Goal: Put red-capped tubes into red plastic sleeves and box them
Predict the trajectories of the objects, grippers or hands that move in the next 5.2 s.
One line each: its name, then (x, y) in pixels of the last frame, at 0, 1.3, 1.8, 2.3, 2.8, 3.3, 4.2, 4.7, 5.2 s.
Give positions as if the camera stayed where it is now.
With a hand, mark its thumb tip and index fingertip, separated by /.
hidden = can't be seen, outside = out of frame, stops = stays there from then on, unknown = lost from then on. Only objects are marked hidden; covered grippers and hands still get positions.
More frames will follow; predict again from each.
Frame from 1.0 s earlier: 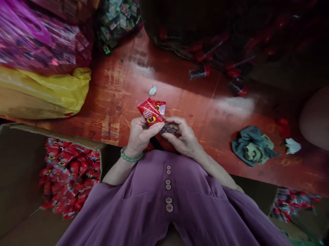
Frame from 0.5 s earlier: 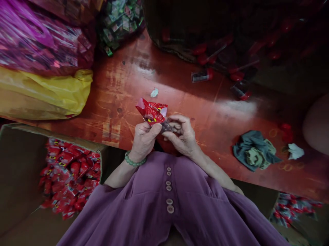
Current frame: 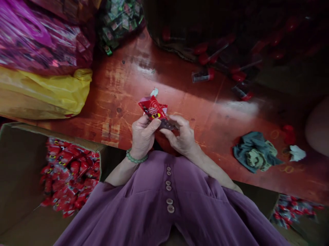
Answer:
red-capped clear tube: (203, 76) (203, 76) (203, 76) (203, 76) (198, 81) (199, 118) (191, 136) (181, 137) (180, 139)
red printed plastic sleeve: hidden hidden hidden (156, 111) (156, 112) (155, 112) (167, 132) (167, 135) (170, 139)
stack of flat red sleeves: (161, 111) (153, 114) (156, 111) stops
left hand: (161, 119)/(160, 115) (73, 169)/(50, 157) (155, 124)/(162, 115) (158, 121)/(159, 118) (156, 113)/(157, 116) (156, 116)/(157, 119) (165, 131)/(166, 134) (169, 136)/(170, 137) (172, 136)/(172, 137)
right hand: (160, 132)/(167, 116) (158, 125)/(158, 113) (161, 123)/(156, 121) (212, 83)/(207, 76) (197, 89)/(193, 71) (193, 119)/(205, 112) (195, 137)/(187, 123) (183, 142)/(178, 132) (182, 141)/(173, 134)

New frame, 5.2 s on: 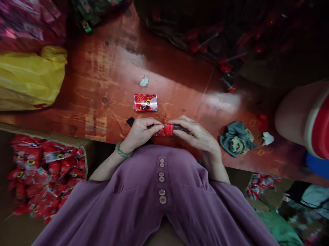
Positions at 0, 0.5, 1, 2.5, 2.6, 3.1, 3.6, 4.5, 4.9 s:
red-capped clear tube: (172, 128) (171, 129) (170, 120) (161, 115) (161, 114) (162, 116) (167, 119) hidden hidden
red printed plastic sleeve: (162, 130) (160, 132) (156, 119) (146, 106) (146, 105) (147, 104) (155, 111) hidden hidden
left hand: (163, 126)/(164, 128) (168, 130)/(167, 131) (150, 120)/(159, 116) (157, 110)/(158, 110) (157, 109)/(157, 111) (153, 110)/(155, 111) (163, 119)/(163, 118) unknown
right hand: (174, 131)/(165, 124) (172, 133)/(161, 127) (170, 121)/(163, 114) (163, 119)/(160, 105) (161, 120)/(158, 106) (159, 121)/(157, 109) (162, 126)/(162, 109) (204, 139)/(205, 129) (239, 140)/(237, 137)

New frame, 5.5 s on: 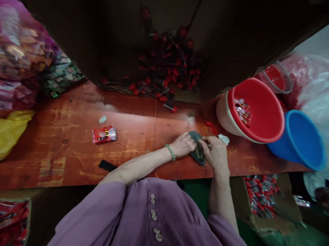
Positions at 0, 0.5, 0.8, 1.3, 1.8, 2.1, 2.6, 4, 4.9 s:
red-capped clear tube: (170, 106) (167, 110) (161, 122) (163, 126) (162, 124) (158, 130) (135, 144) (125, 144) (119, 139)
left hand: (194, 145)/(192, 146) (118, 139)/(115, 127) (109, 141)/(113, 131) (110, 141)/(112, 137) (109, 137)/(110, 141) (107, 135)/(108, 140) (111, 142)/(110, 141) (126, 151)/(129, 146) (110, 136)/(114, 138)
right hand: (199, 139)/(200, 143) (164, 112)/(167, 105) (156, 130)/(156, 125) (160, 131)/(166, 133) (161, 128)/(162, 119) (159, 129)/(158, 122) (136, 144)/(131, 133) (122, 143)/(124, 141) (123, 145)/(119, 137)

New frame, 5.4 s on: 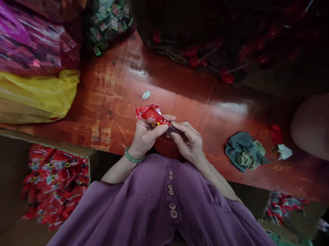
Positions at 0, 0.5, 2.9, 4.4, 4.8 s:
red printed plastic sleeve: (154, 117) (157, 110) hidden hidden hidden
red-capped clear tube: hidden hidden hidden (194, 107) (197, 120)
red printed plastic sleeve: hidden hidden hidden (155, 112) (169, 125)
stack of flat red sleeves: (146, 112) (146, 112) (147, 112) (154, 115) (154, 115)
left hand: (169, 125)/(170, 121) (164, 116)/(168, 122) (132, 131)/(131, 114) (154, 116)/(155, 116) (170, 128)/(171, 125)
right hand: (171, 135)/(168, 125) (167, 129)/(172, 114) (154, 118)/(150, 116) (194, 108)/(195, 93) (200, 120)/(197, 110)

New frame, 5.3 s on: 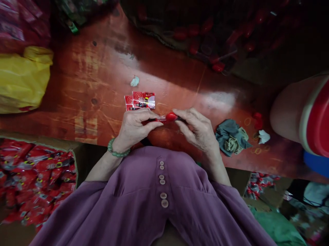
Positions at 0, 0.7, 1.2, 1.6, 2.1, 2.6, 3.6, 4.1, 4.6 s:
red-capped clear tube: (175, 118) (177, 130) (177, 125) (176, 120) (174, 117) (169, 114) stops
red printed plastic sleeve: (159, 120) (167, 131) (167, 127) (162, 116) (162, 107) (156, 103) (154, 100) (152, 100) (154, 98)
left hand: (162, 122)/(162, 121) (169, 132)/(169, 136) (171, 124)/(172, 127) (170, 117)/(169, 118) (169, 114)/(168, 117) (165, 109)/(163, 111) (167, 103)/(169, 103) (169, 103)/(168, 102) (169, 105)/(166, 100)
right hand: (177, 122)/(170, 112) (176, 132)/(166, 128) (176, 127)/(168, 125) (175, 120)/(169, 115) (172, 117)/(170, 110) (167, 117)/(165, 105) (166, 120)/(168, 108) (165, 119)/(168, 109) (165, 116)/(169, 110)

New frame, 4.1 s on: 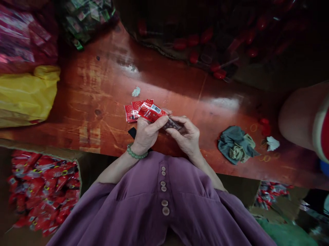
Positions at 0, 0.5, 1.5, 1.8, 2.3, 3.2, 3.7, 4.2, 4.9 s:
red-capped clear tube: (171, 122) (172, 123) (175, 120) (177, 120) (178, 119) (182, 118) (170, 118) (173, 124) (169, 123)
red printed plastic sleeve: (153, 113) (155, 111) (163, 110) (167, 112) (170, 110) (178, 116) (167, 116) (171, 122) (168, 123)
left hand: (169, 116)/(168, 113) (169, 117)/(167, 111) (172, 115)/(166, 117) (177, 117)/(172, 117) (179, 115)/(173, 115) (187, 122)/(182, 124) (173, 116)/(167, 116) (172, 118)/(167, 120) (176, 128)/(168, 109)
right hand: (166, 130)/(169, 120) (166, 127)/(170, 121) (166, 125)/(169, 113) (170, 124)/(170, 112) (170, 125)/(175, 113) (178, 129)/(184, 120) (183, 127)/(189, 133) (174, 134)/(180, 131) (176, 133)/(178, 129)

